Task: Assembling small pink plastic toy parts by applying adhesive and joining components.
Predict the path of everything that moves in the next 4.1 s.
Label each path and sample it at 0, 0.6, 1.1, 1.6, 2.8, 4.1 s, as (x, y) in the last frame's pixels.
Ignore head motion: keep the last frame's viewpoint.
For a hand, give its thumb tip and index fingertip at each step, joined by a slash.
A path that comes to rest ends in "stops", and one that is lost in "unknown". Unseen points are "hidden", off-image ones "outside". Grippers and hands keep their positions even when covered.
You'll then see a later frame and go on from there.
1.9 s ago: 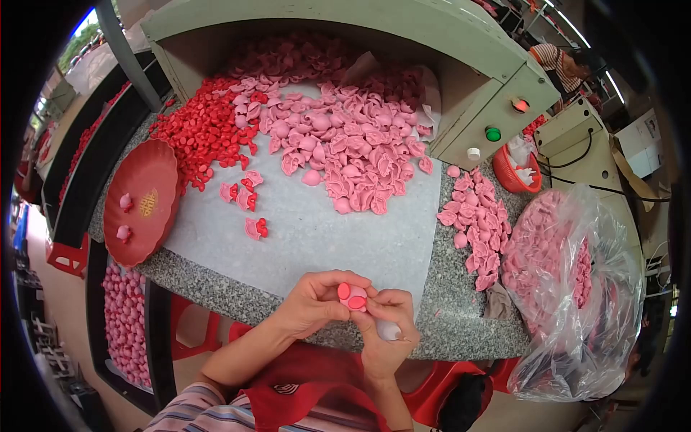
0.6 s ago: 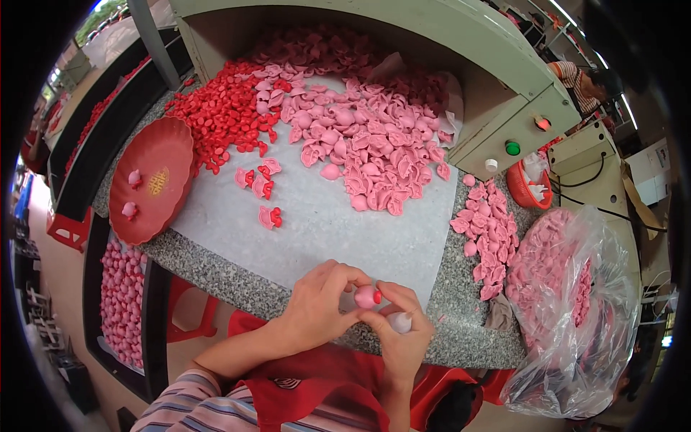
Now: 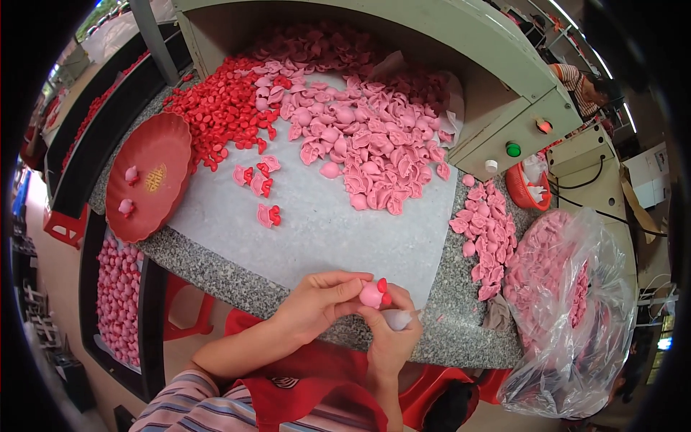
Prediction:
pink toy with red feet: (374, 294) (364, 287) (217, 230) (127, 184) stops
small glue bottle: (398, 319) (396, 322) (369, 295) (379, 305) (461, 333) (396, 351)
pink half shell with red feet: (269, 215) (269, 215) (269, 215) (314, 240) (365, 278) (369, 287)
left hand: (354, 284)/(367, 278) (352, 292)/(362, 273) (174, 166)/(161, 152) (304, 227)/(306, 221) (345, 264)/(369, 261) (348, 274)/(372, 268)
right hand: (359, 305)/(380, 287) (361, 301)/(373, 297) (340, 282)/(346, 279) (348, 289)/(358, 277) (442, 329)/(465, 314) (381, 336)/(400, 326)

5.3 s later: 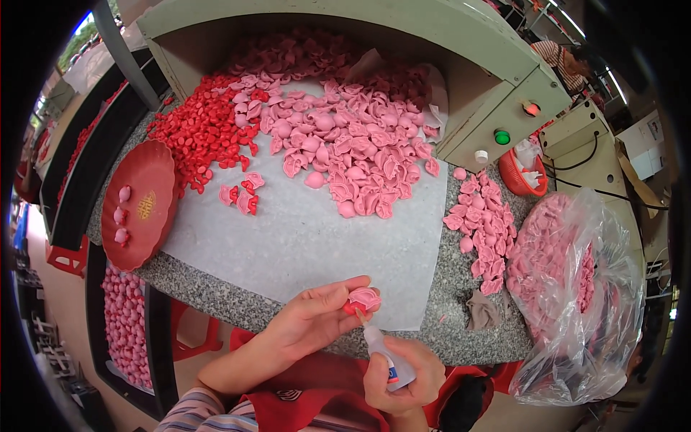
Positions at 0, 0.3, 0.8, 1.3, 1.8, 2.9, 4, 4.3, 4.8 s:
small glue bottle: (390, 362) (390, 361) (395, 360) (409, 359) (397, 364) (409, 358) (401, 357) (399, 359) (396, 366)
left hand: (340, 286)/(366, 279) (342, 288)/(366, 281) (340, 291)/(364, 280) (339, 292)/(362, 279) (342, 291)/(364, 278) (333, 286)/(357, 276) (330, 286)/(356, 273) (331, 285)/(353, 271) (331, 280)/(353, 268)
right hand: (377, 349)/(394, 338) (377, 349)/(393, 337) (383, 346)/(398, 336) (395, 346)/(412, 334) (387, 352)/(404, 339) (398, 348)/(417, 337) (390, 347)/(408, 335) (388, 347)/(402, 338) (387, 359)/(399, 344)

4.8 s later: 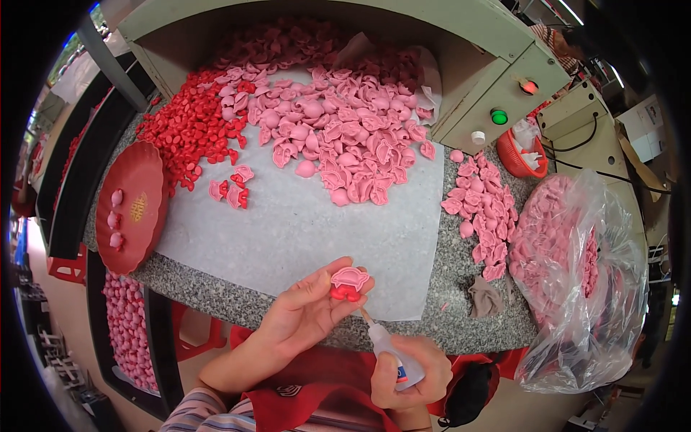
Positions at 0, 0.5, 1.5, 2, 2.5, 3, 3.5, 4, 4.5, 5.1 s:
small glue bottle: (396, 361) (388, 361) (382, 359) (441, 295) (464, 277) (426, 290) (418, 292) (399, 328) (394, 332) (396, 340)
pink half shell with red feet: (349, 283) (350, 286) (351, 290) (345, 285) (347, 287) (350, 289) (349, 290) (358, 289) (357, 295) (363, 298)
plain pink half shell: hidden hidden hidden hidden (445, 269) (405, 275) (398, 277) (372, 295) (370, 295) (375, 300)
right hand: (386, 353)/(398, 337) (377, 347)/(390, 336) (373, 352)/(383, 337) (435, 299)/(444, 290) (446, 269)/(450, 261) (412, 285)/(419, 272) (404, 287)/(406, 273) (369, 306)/(385, 292) (367, 313)/(381, 290) (371, 313)/(385, 300)

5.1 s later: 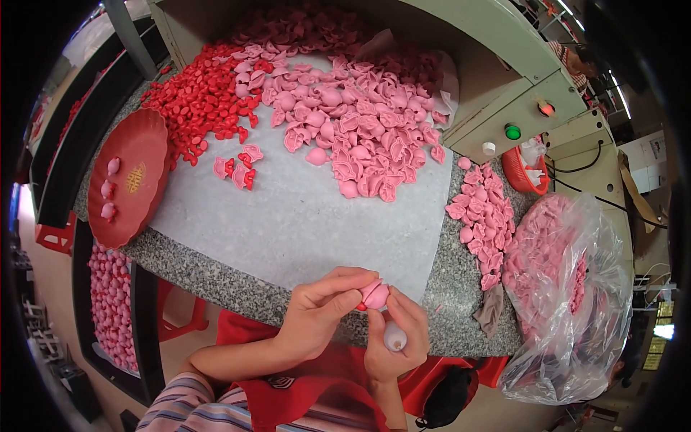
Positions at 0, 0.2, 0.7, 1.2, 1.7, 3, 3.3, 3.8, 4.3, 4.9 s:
small glue bottle: (395, 337) (397, 338) (408, 332) (407, 342) (394, 353) (415, 328) (414, 326) (419, 311) (392, 316) (389, 319)
pink half shell with red feet: (367, 293) (370, 294) (375, 297) (376, 302) (368, 309) (373, 312) (366, 315) (371, 308) (367, 288) (352, 296)
plain pink half shell: (377, 296) (379, 298) (382, 300) (379, 307) (374, 310) (375, 315) (368, 317) (373, 309) (362, 289) (345, 294)
left hand: (355, 297)/(370, 278) (356, 298)/(370, 280) (362, 304)/(377, 285) (362, 311)/(377, 290) (368, 326)/(377, 294) (360, 323)/(374, 297) (357, 334)/(367, 304) (365, 324)/(372, 296) (345, 282)/(367, 266) (345, 308)/(356, 282)
right hand: (371, 308)/(388, 296) (374, 309)/(391, 300) (372, 311)/(392, 300) (373, 316)/(393, 305) (367, 317)/(384, 314) (365, 331)/(389, 307) (367, 331)/(383, 311) (379, 316)/(392, 303) (356, 302)/(381, 291) (347, 312)/(366, 296)

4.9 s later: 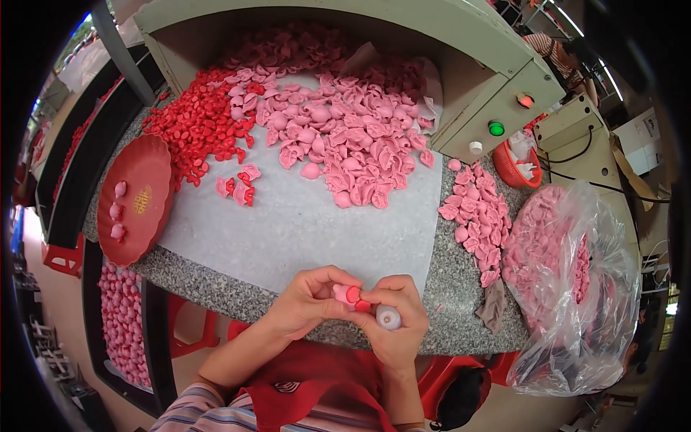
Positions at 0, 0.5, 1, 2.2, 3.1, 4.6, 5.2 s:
small glue bottle: (388, 316) (382, 302) hidden (360, 269) (357, 282) (388, 307) (384, 305)
pink half shell with red feet: (351, 296) (342, 284) hidden (321, 259) (320, 266) (351, 291) (354, 295)
plain pink half shell: (344, 295) (335, 283) hidden (314, 259) (313, 265) (347, 291) (350, 296)
left hand: (345, 307)/(355, 283) (345, 299)/(351, 276) (369, 302)/(380, 283) (323, 273)/(330, 251) (315, 273)/(327, 252) (347, 308)/(352, 275) (342, 301)/(350, 287)
right hand: (348, 312)/(364, 296) (348, 304)/(363, 288) (364, 304)/(381, 296) (326, 275)/(336, 254) (323, 287)/(333, 266) (351, 307)/(368, 289) (343, 306)/(359, 284)

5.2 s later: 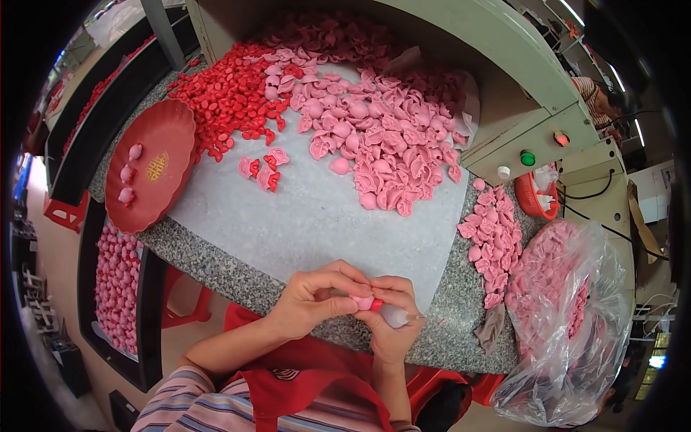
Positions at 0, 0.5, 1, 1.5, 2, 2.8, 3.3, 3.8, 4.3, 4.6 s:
small glue bottle: (394, 315) (399, 311) (396, 311) (396, 313) (395, 317) (397, 319) (395, 322) (397, 302) stops
pink half shell with red feet: (367, 302) (369, 289) (364, 293) (360, 286) (356, 290) (358, 290) (358, 293) (361, 304) stops
left hand: (354, 307)/(365, 294) (351, 282)/(366, 271) (355, 303)/(367, 279) (348, 291)/(366, 266) (351, 302)/(366, 284) (347, 296)/(365, 281) (347, 297)/(367, 276) (352, 304)/(379, 284) stops
right hand: (353, 311)/(373, 292) (358, 304)/(383, 286) (357, 306)/(376, 292) (358, 304)/(376, 297) (353, 307)/(372, 300) (357, 310)/(374, 300) (363, 307)/(371, 294) (372, 308)/(371, 271) (366, 311)/(363, 289) (365, 314)/(363, 289)

